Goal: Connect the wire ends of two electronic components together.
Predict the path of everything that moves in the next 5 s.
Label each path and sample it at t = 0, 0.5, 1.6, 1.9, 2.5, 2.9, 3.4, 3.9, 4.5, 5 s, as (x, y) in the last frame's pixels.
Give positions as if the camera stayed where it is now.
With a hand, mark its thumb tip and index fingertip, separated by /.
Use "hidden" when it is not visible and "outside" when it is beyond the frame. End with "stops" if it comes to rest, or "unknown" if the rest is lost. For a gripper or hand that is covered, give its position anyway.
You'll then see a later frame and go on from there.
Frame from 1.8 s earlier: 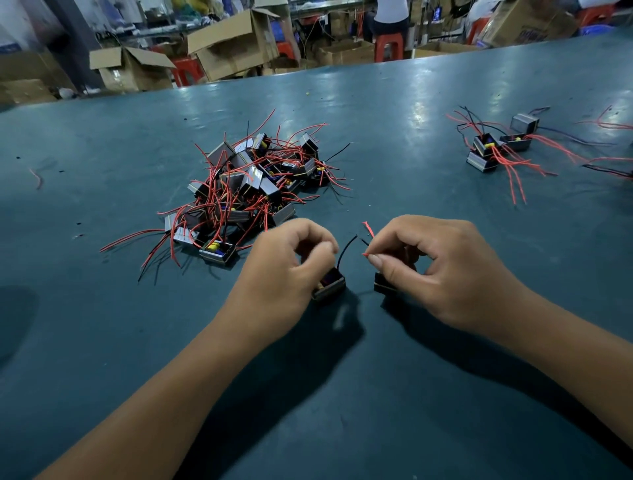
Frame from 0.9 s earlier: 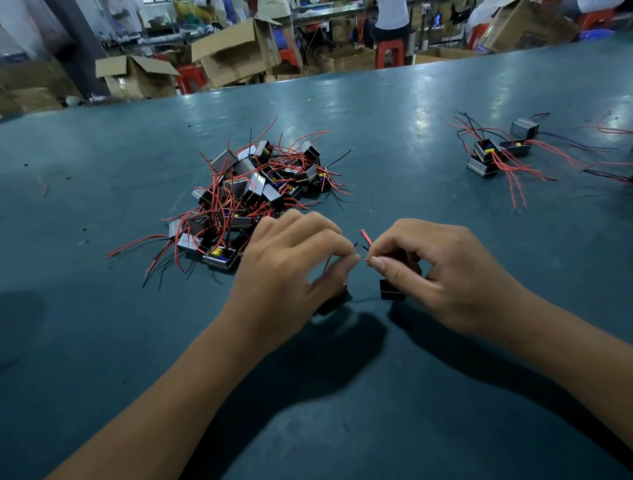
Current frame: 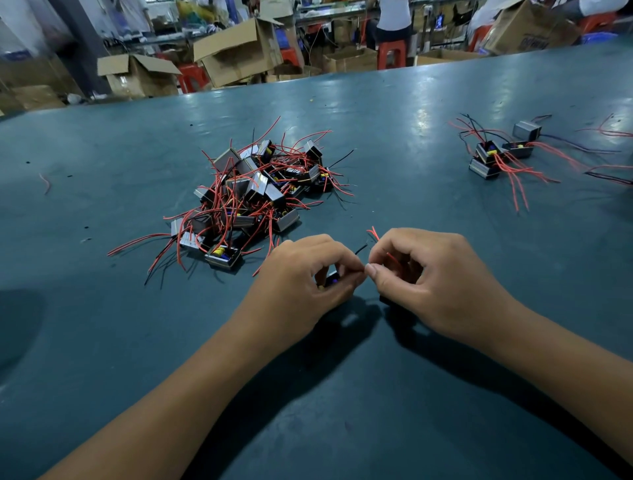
small black wired electronic module: (333, 280) (330, 279) (340, 291) (340, 289) (341, 290) (342, 291) (342, 289) (342, 289) (341, 289) (336, 296)
small black wired electronic module: (394, 292) (388, 302) (378, 295) (375, 291) (379, 290) (381, 289) (377, 286) (375, 286) (375, 286) (376, 291)
left hand: (361, 274)/(357, 274) (360, 276)/(358, 275) (356, 266)/(348, 266) (347, 264)/(349, 264) (347, 265)/(349, 264) (347, 266)/(349, 265) (351, 265)/(351, 266) (351, 267)/(351, 266) (347, 262)/(352, 249) (353, 254)/(351, 258)
right hand: (369, 269)/(377, 273) (375, 276)/(380, 280) (358, 263)/(371, 269) (366, 258)/(357, 264) (365, 258)/(364, 268) (366, 256)/(365, 266) (363, 259)/(358, 261) (359, 257)/(359, 266) (359, 258)/(362, 268) (359, 267)/(358, 274)

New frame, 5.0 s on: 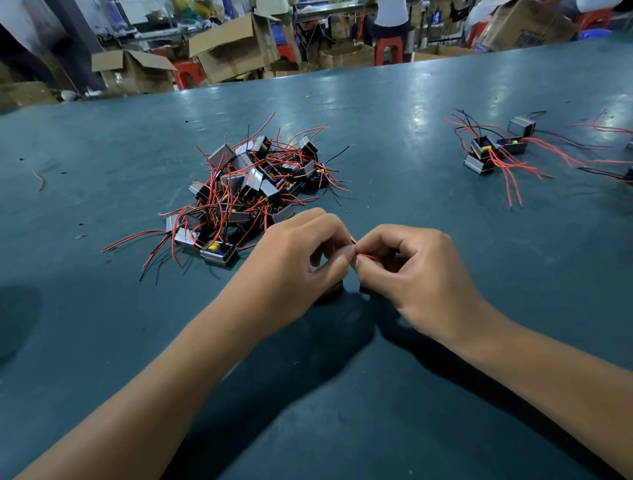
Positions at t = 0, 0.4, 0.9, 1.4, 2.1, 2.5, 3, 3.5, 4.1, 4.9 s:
small black wired electronic module: (330, 290) (327, 290) (326, 286) (326, 287) (331, 295) (345, 294) (340, 296) (339, 302) (338, 305) (341, 307)
small black wired electronic module: (371, 284) (386, 269) (384, 270) (388, 267) (382, 281) (382, 280) (379, 281) (383, 276) (383, 279) (390, 280)
left hand: (348, 248)/(346, 252) (343, 248)/(341, 261) (343, 245)/(318, 266) (328, 252)/(344, 247) (338, 266)/(355, 244) (340, 271)/(366, 238) (349, 243)/(345, 240) (346, 251)/(342, 246) (341, 247)/(333, 251) (338, 252)/(331, 274)
right hand: (354, 261)/(352, 268) (352, 267)/(352, 274) (346, 266)/(350, 271) (353, 262)/(351, 267) (353, 258)/(353, 262) (358, 248)/(356, 254) (348, 264)/(352, 269) (342, 273)/(350, 277) (340, 274)/(352, 281) (350, 272)/(350, 279)

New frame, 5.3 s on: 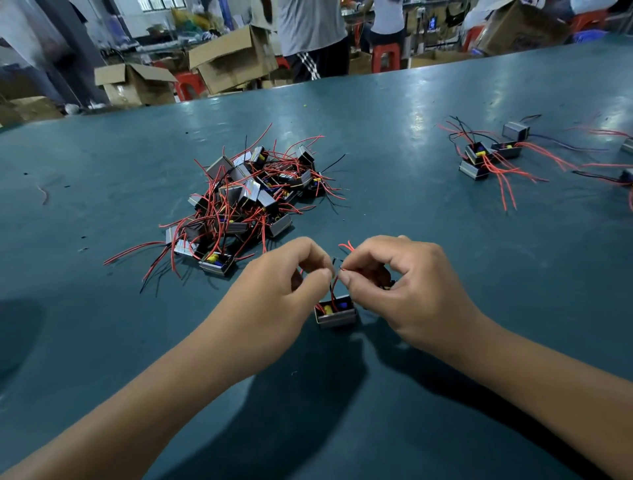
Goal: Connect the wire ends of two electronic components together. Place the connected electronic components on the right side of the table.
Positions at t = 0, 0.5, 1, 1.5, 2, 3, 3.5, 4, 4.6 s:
small black wired electronic module: (335, 312) (321, 313) (313, 316) (312, 314) (303, 311) (413, 235) hidden hidden (486, 174)
small black wired electronic module: (384, 285) (352, 299) (350, 309) (356, 308) (362, 302) (441, 213) (487, 186) (526, 162) (510, 169)
left hand: (329, 271)/(332, 283) (329, 283)/(327, 285) (334, 270)/(332, 274) (330, 279)/(326, 286) (316, 321)/(316, 284) (422, 225)/(392, 225) (407, 192)/(409, 173) (309, 237)/(314, 222) (239, 223)/(218, 198)
right hand: (342, 275)/(348, 285) (347, 272)/(351, 281) (347, 263)/(356, 271) (356, 278)/(363, 285) (379, 319)/(362, 295) (420, 220)/(442, 205) (447, 170)/(440, 167) (453, 181)/(453, 182) (250, 206)/(276, 193)

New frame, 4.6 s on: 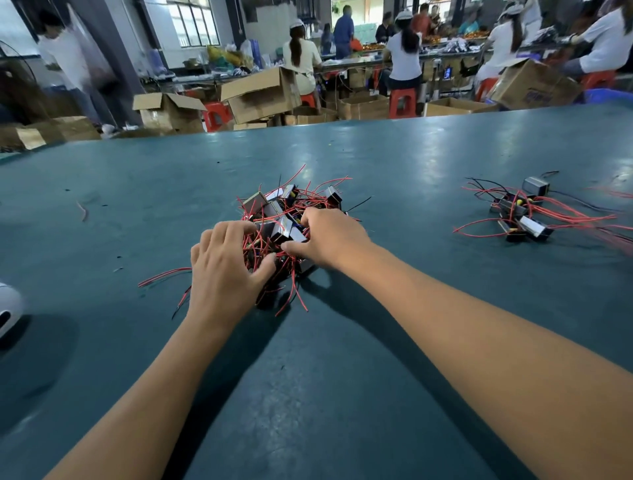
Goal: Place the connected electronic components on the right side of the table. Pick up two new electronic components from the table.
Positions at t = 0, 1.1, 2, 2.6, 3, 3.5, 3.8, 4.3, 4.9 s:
small black wired electronic module: hidden (363, 309) (329, 297) (344, 331) (349, 330) (343, 335) (342, 333) (347, 335) (343, 332)
small black wired electronic module: (291, 231) (395, 298) (431, 275) (390, 317) (385, 330) (384, 326) (387, 334) (388, 332) (396, 335)
left hand: (273, 258)/(255, 233) (364, 313)/(363, 287) (327, 311)/(326, 291) (392, 337)/(380, 295) (390, 318)/(387, 316) (384, 331)/(380, 307) (393, 325)/(385, 321) (402, 348)/(396, 324) (398, 339)/(396, 330)
right hand: (283, 242)/(307, 231) (395, 297)/(388, 296) (428, 273)/(420, 265) (386, 310)/(381, 305) (379, 319)/(362, 321) (385, 336)/(369, 334) (383, 339)/(378, 343) (384, 340)/(382, 343) (379, 344)/(384, 346)

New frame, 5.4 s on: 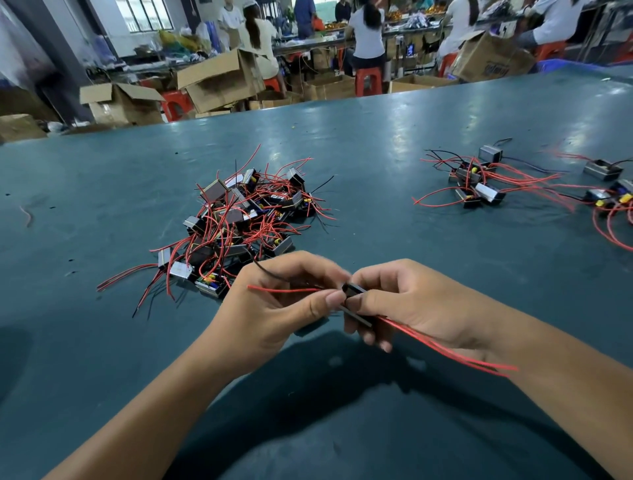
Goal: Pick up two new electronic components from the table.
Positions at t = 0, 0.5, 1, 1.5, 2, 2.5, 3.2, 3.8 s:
small black wired electronic module: (310, 324) (303, 313) (304, 316) (277, 248) (283, 266) (277, 322) (276, 318) (275, 317)
small black wired electronic module: (357, 305) (376, 280) (391, 254) (392, 267) (398, 274) (401, 287) (400, 283) (390, 284)
left hand: (341, 294)/(345, 283) (286, 273)/(288, 269) (313, 310)/(307, 300) (276, 242)/(287, 251) (291, 260)/(291, 278) (286, 320)/(300, 302) (296, 301)/(295, 296) (295, 301)/(296, 304)
right hand: (341, 301)/(342, 314) (368, 273)/(359, 287) (385, 241)/(373, 253) (381, 260)/(372, 271) (381, 265)/(382, 275) (389, 281)/(389, 288) (401, 265)/(394, 269) (357, 266)/(349, 261)

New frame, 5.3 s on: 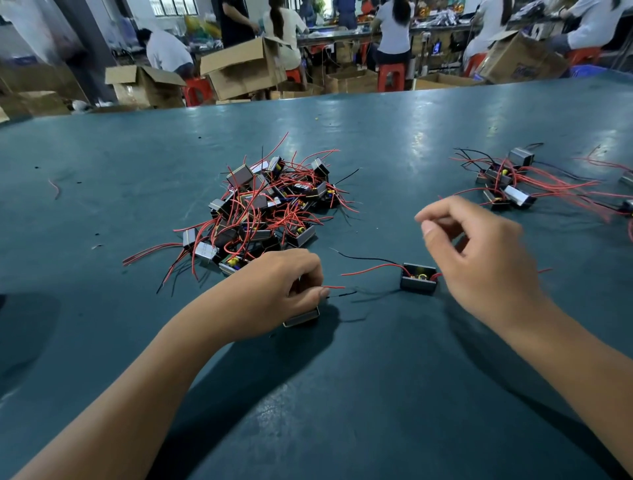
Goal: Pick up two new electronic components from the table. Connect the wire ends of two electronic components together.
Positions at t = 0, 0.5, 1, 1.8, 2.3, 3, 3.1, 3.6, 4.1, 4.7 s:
small black wired electronic module: (419, 278) (421, 277) (423, 280) (422, 276) (423, 274) (426, 277) (426, 276) (428, 275) (434, 274) (434, 274)
left hand: (327, 289)/(310, 292) (335, 290)/(314, 296) (322, 276)/(330, 274) (285, 267)/(301, 258) (308, 318)/(305, 301) (310, 315)/(306, 299) (310, 314)/(308, 298) (304, 310)/(306, 288) (319, 304)/(320, 277) (317, 301)/(311, 297)
right hand: (429, 224)/(420, 226) (398, 279)/(404, 269) (402, 280)/(411, 277) (405, 267)/(410, 272) (404, 274)/(410, 272) (421, 294)/(409, 236) (422, 295)/(412, 244) (403, 280)/(418, 263) (408, 281)/(418, 258) (350, 311)/(344, 287)

